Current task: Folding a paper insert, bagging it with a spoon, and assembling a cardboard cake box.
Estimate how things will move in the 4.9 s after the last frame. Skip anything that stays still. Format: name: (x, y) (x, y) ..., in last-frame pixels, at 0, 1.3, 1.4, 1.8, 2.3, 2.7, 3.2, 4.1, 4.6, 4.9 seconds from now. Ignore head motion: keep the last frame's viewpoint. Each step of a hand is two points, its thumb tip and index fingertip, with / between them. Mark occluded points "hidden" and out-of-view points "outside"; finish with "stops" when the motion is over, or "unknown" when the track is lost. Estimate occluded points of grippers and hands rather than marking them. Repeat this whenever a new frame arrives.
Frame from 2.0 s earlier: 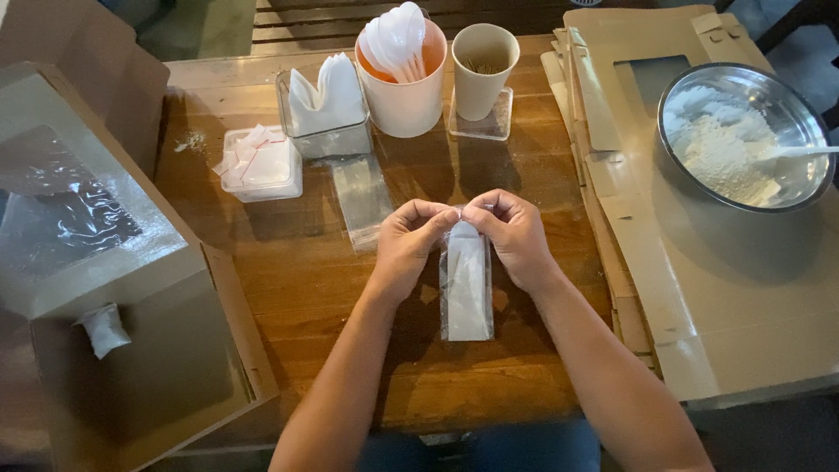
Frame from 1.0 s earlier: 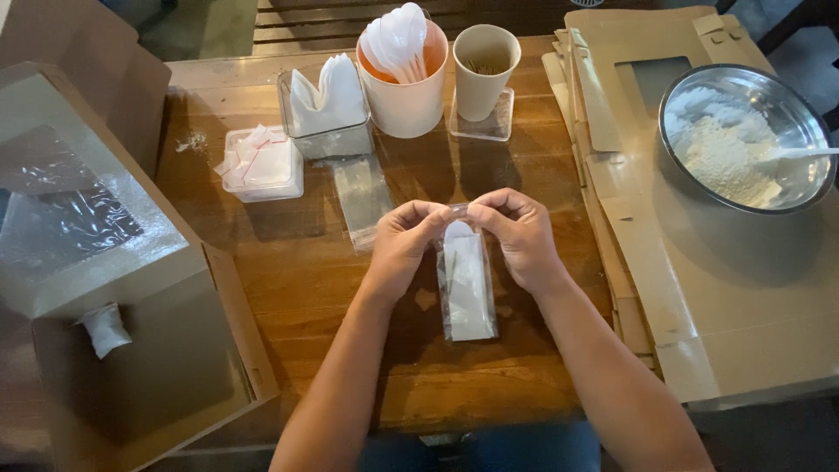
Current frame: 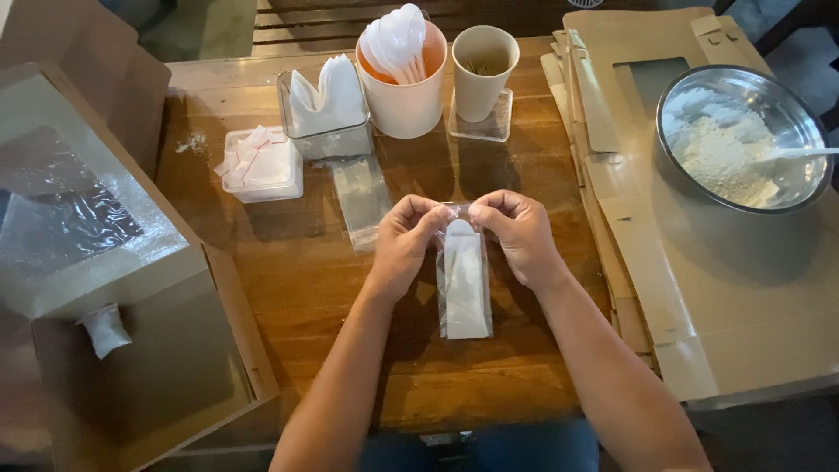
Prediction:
clear bag with spoon and napkin: (464, 274) (475, 278) (468, 275) (463, 276) (474, 276) (478, 276) (481, 274) (474, 273) (489, 287) (480, 277)
left hand: (451, 208)/(447, 209) (453, 215)/(433, 202) (450, 211)/(429, 197) (453, 215)/(430, 190) (446, 216)/(429, 193) (446, 215)/(428, 196) (444, 213)/(422, 196) (445, 214)/(427, 191) (459, 223)/(439, 201) (450, 218)/(428, 197)

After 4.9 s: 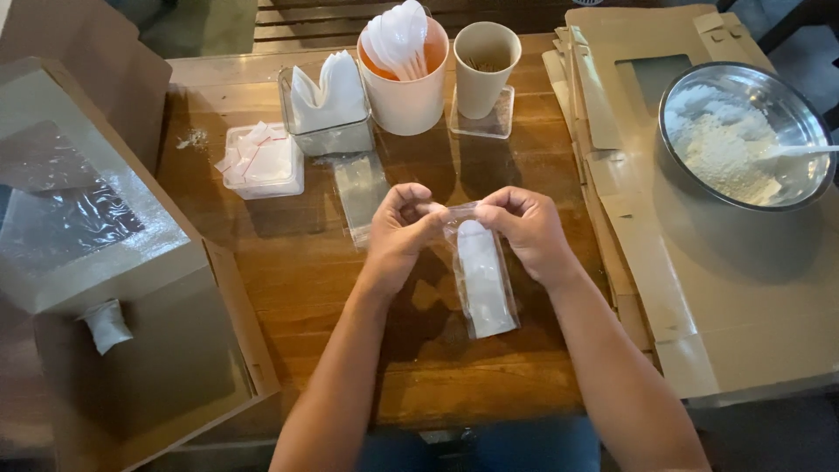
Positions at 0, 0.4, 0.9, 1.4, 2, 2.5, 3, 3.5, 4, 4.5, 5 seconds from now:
clear bag with spoon and napkin: (482, 274) (472, 273) (480, 273) (490, 286) (477, 272) (471, 281) (489, 285) (480, 273) (463, 289) (482, 274) (479, 277)

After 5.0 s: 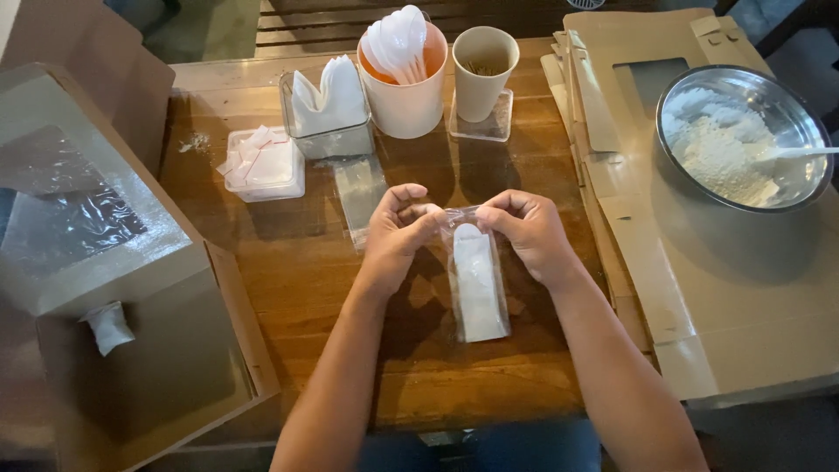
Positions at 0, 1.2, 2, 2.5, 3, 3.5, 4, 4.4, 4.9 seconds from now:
clear bag with spoon and napkin: (477, 278) (175, 320) (202, 358) stops
assembled cardboard cake box with window: (121, 291) (121, 291) (121, 291) (121, 291) (118, 289) (163, 341) (168, 357) (170, 338) (169, 346)
left hand: (444, 214)/(425, 191) (126, 280)/(123, 290) (160, 325)/(147, 296) outside outside (60, 379)/(75, 379) outside/(81, 450) (145, 470)/(84, 442) outside/(88, 453)
right hand: (475, 209)/(477, 214) (477, 200)/(467, 208) (474, 210)/(467, 213) (326, 237)/(319, 229) (194, 224)/(200, 218) (223, 284)/(213, 259) (285, 404)/(255, 332) (286, 346)/(258, 291) (293, 340)/(274, 309)

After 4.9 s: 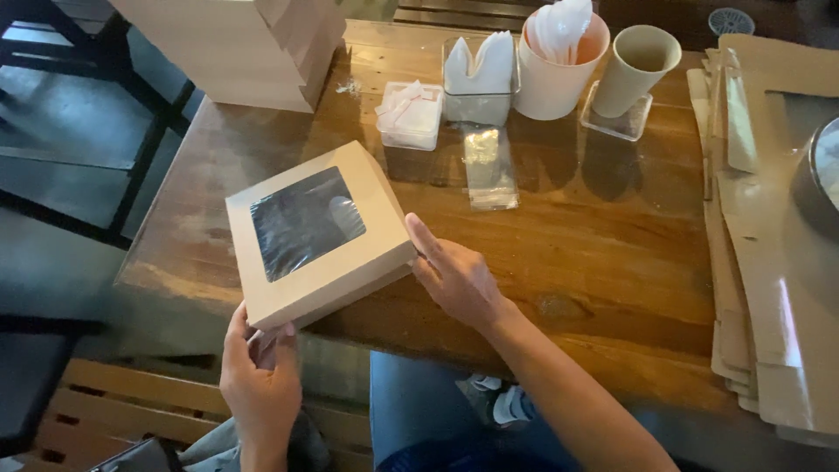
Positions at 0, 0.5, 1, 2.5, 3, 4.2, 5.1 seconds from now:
assembled cardboard cake box with window: (319, 239) (320, 238) (318, 237) (267, 240) (229, 189) (237, 151) (273, 151)
left hand: (288, 331)/(246, 303) (284, 333)/(248, 310) (276, 334)/(247, 315) (366, 309)/(276, 295) (298, 247)/(232, 225) (289, 227)/(227, 211) (592, 211)/(602, 196)
right hand: (412, 264)/(418, 226) (413, 269)/(405, 241) (412, 272)/(406, 241) (383, 312)/(356, 276) (403, 287)/(383, 272) (439, 318)/(420, 301) (641, 205)/(643, 214)

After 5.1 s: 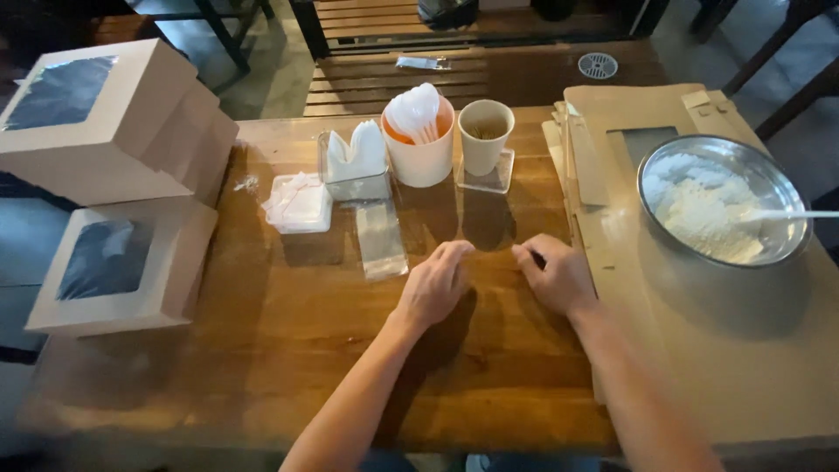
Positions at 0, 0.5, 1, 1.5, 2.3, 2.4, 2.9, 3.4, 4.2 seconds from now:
steel bowl of flour with spoon: (722, 201) (722, 201) (722, 201) (722, 201) (711, 197) (712, 197) (737, 205) (822, 222) (716, 197)
flat cardboard box blank with window: (708, 286) (708, 286) (708, 286) (708, 286) (708, 286) (708, 286) (727, 298) (551, 371) (473, 374)
left hand: (467, 264)/(472, 250) (475, 269)/(455, 283) (473, 269)/(449, 286) (476, 267)/(452, 284) (621, 329)/(593, 329) (632, 319)/(602, 325) (646, 308)/(634, 309) (430, 386)/(410, 391) (353, 438)/(354, 435)
right hand: (511, 250)/(517, 257) (508, 250)/(517, 264) (508, 248)/(517, 265) (521, 239)/(523, 245) (738, 247)/(746, 259) (737, 250)/(736, 258) (763, 257)/(764, 256) outside (710, 324)/(696, 315)

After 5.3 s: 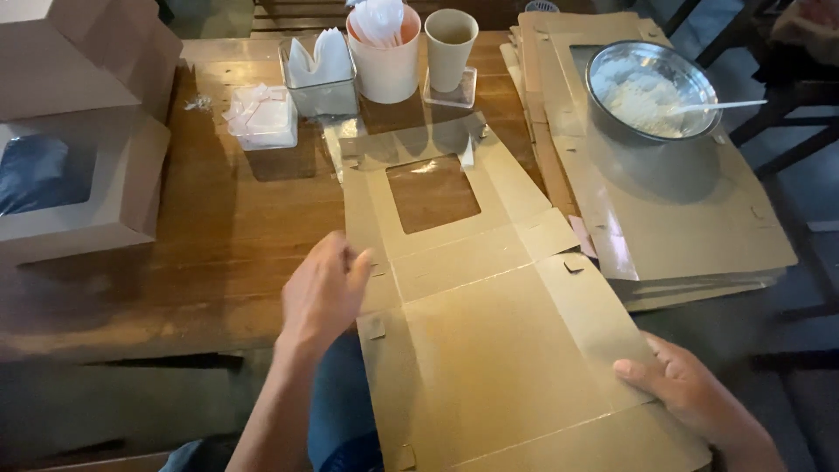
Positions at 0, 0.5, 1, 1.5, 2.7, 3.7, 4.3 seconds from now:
flat cardboard box blank with window: (478, 308) (461, 314) (432, 307) (437, 309) (467, 246) (383, 249) (384, 236)
small white paper scrap: (467, 153) (451, 151) (581, 113) hidden hidden hidden hidden
left hand: (366, 255)/(349, 272) (439, 159)/(441, 165) (581, 108)/(566, 111) (452, 151)/(464, 142) (246, 235)/(244, 259) (349, 271)/(360, 233) (488, 230)/(483, 198)
right hand: (618, 365)/(600, 346) (583, 368)/(563, 352) (572, 367)/(562, 362) (575, 366)/(556, 357) (626, 180)/(631, 192) (557, 295)/(571, 269) (557, 267)/(574, 243)

